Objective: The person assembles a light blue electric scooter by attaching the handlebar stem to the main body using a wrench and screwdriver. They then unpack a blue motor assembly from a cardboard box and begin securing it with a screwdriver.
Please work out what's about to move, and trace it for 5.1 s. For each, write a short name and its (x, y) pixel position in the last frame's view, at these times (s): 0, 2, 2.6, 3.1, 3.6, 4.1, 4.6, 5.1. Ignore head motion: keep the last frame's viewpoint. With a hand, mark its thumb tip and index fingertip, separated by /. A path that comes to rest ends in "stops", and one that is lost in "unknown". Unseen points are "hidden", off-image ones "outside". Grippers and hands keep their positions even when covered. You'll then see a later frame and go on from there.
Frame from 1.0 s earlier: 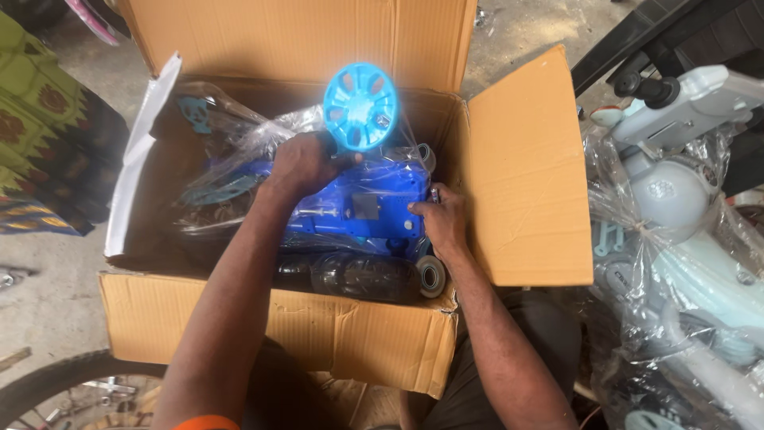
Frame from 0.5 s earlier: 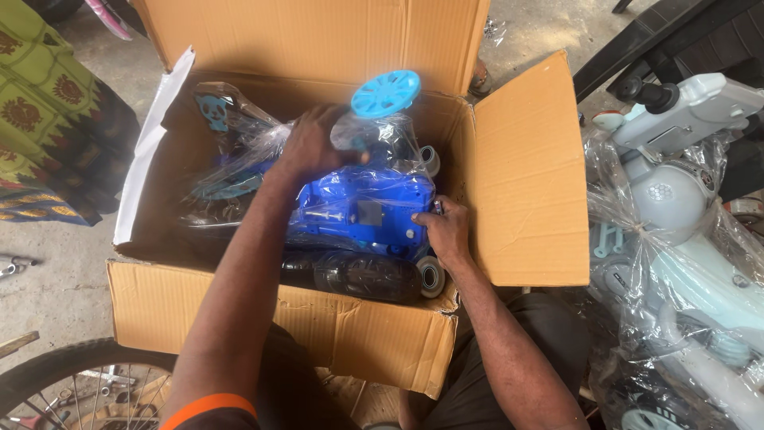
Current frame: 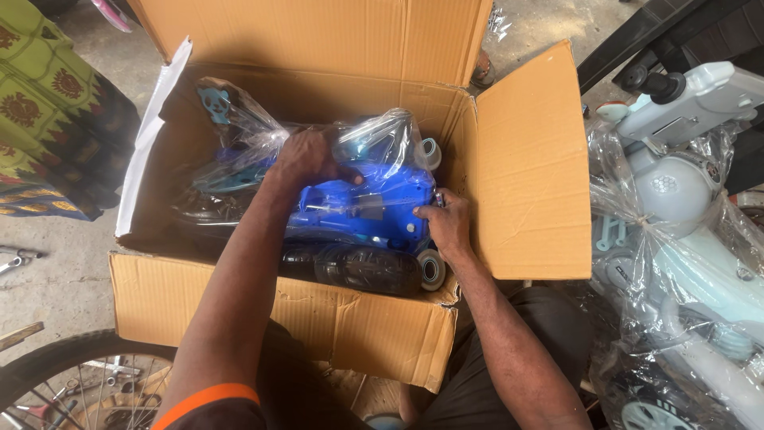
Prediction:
blue motor assembly in clear plastic bag: (352, 203) hidden hidden (279, 216) (298, 238) (293, 255) (296, 253) (300, 250)
open cardboard box: (328, 209) (309, 263) (336, 190) (330, 219) stops
small gray battery cover: (368, 205) hidden hidden (300, 214) (325, 222) (321, 255) (326, 245) (330, 245)
right hand: (417, 212)/(417, 204) (346, 293)/(355, 241) (401, 154)/(399, 151) (405, 163)/(417, 156) (362, 284)/(366, 281) (332, 280)/(335, 275) (330, 272)/(331, 273) (328, 293)/(331, 295)

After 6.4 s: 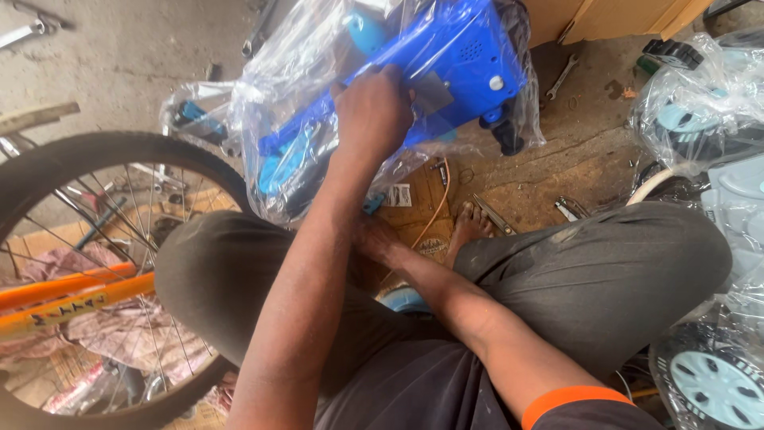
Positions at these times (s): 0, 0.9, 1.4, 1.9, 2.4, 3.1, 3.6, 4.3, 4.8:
blue motor assembly in clear plastic bag: (388, 90) (402, 89) (400, 83) (405, 85) (408, 83) (417, 84) (416, 81) (416, 85) (411, 81)
red screwdriver: hidden hidden (378, 216) (522, 221) (486, 164) (477, 147) (485, 134) (502, 116) (477, 138)
small gray battery cover: (432, 92) (440, 87) (444, 83) (463, 94) stops
left hand: (410, 93)/(398, 82) (432, 64)/(416, 76) (423, 64)/(411, 69) (433, 86)/(422, 75) (434, 82)/(428, 81) (440, 88)/(430, 90) (444, 93)/(433, 97) (439, 94)/(427, 97) (462, 101)/(425, 75)
right hand: (336, 220)/(337, 212) (352, 214)/(357, 201) (368, 227)/(376, 217) (532, 233)/(519, 208) (484, 165)/(485, 168) (471, 152)/(475, 144) (482, 141)/(480, 146) (461, 121)/(457, 102) (449, 138)/(444, 128)

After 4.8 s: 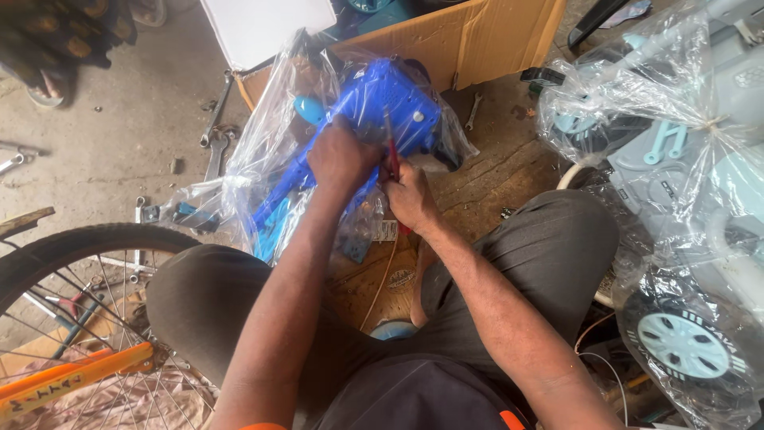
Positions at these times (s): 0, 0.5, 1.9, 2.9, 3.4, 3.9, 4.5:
blue motor assembly in clear plastic bag: (340, 137) (341, 137) (343, 146) (344, 150) (346, 149) (353, 148) (354, 147)
red screwdriver: (395, 167) (383, 161) (400, 122) (460, 129) (426, 212) (428, 199) (421, 187)
left hand: (384, 144)/(350, 131) (365, 139)/(348, 121) (367, 159)/(357, 137) (383, 191)/(383, 182) (393, 162)/(380, 161) (396, 151)/(383, 151) (398, 148)/(389, 149)
right hand: (384, 176)/(379, 169) (397, 162)/(391, 158) (397, 130)/(404, 130) (434, 130)/(444, 123) (418, 250)/(424, 212) (432, 233)/(440, 201) (429, 215)/(433, 186)

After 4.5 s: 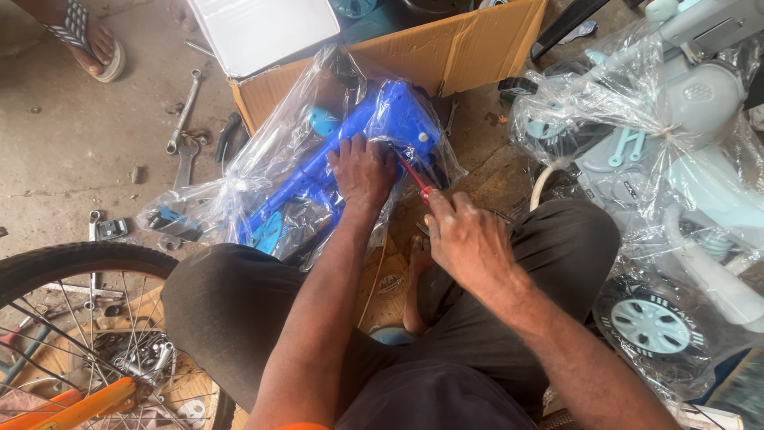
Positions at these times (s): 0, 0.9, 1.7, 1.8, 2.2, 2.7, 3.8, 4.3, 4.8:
red screwdriver: (425, 191) (423, 187) (424, 163) (421, 164) (425, 167) (434, 174) (431, 187) stops
left hand: (390, 154)/(381, 155) (389, 147)/(379, 150) (358, 148)/(356, 117) (359, 146)/(354, 117) (374, 137)/(376, 118) (367, 130)/(377, 112) (384, 143)/(380, 139) (381, 147)/(381, 141) (395, 151)/(391, 145)
right hand: (433, 219)/(437, 190) (432, 209)/(439, 195) (444, 187)/(439, 167) (436, 191)/(435, 167) (440, 188)/(439, 167) (440, 191)/(440, 182) (438, 203)/(440, 194) (447, 204)/(444, 189) (447, 199)/(450, 181)

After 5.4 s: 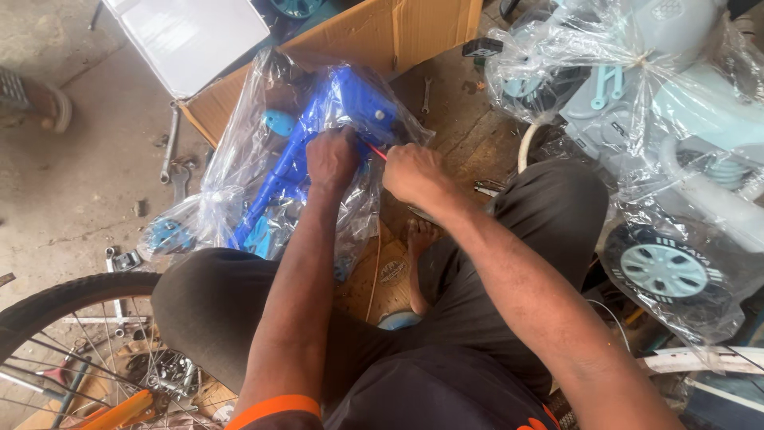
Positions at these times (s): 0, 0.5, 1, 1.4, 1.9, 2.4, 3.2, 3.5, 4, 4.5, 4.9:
blue motor assembly in clear plastic bag: (308, 141) (311, 144) (312, 145) (309, 153) (308, 149) (319, 152) (308, 153) (306, 154) (308, 151) (307, 150) (314, 154)
red screwdriver: (384, 156) (444, 167) (436, 177) (442, 194) stops
small gray battery cover: hidden hidden hidden hidden hidden hidden (344, 140) (344, 140) (342, 140) (344, 144) (432, 138)
small white battery pack: hidden hidden hidden hidden hidden (390, 205) (395, 184) stops
left hand: (354, 134)/(352, 135) (352, 124)/(352, 139) (362, 120)/(353, 121) (353, 125)/(345, 130) (361, 127)/(355, 124) (348, 119)/(350, 121) (338, 117)/(333, 119) (337, 114)/(332, 115) (337, 109)/(332, 111) (338, 112)/(335, 115) (341, 114)/(335, 129)
right hand: (392, 163)/(401, 164) (437, 172)/(439, 173) (428, 179)/(438, 176) (402, 201)/(411, 190) (356, 212)/(364, 207) (387, 192)/(387, 195) (348, 142)/(351, 120) (344, 143)/(348, 121) (337, 138)/(339, 140) (341, 141)/(350, 136) (439, 132)/(447, 128)

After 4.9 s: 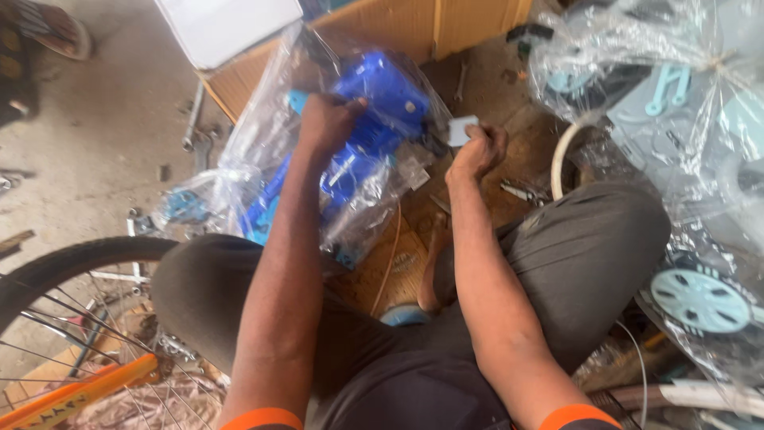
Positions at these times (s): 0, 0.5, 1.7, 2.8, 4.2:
small gray battery cover: (462, 130) (459, 186) (433, 188) (433, 188) hidden
left hand: (367, 98)/(358, 113) (370, 145)/(368, 132) (348, 139)/(355, 129) (364, 143)/(358, 147) (360, 133)/(359, 129)
right hand: (470, 125)/(479, 121) (461, 187)/(461, 193) (379, 204)/(381, 208) (380, 186)/(382, 189) (371, 133)/(368, 128)

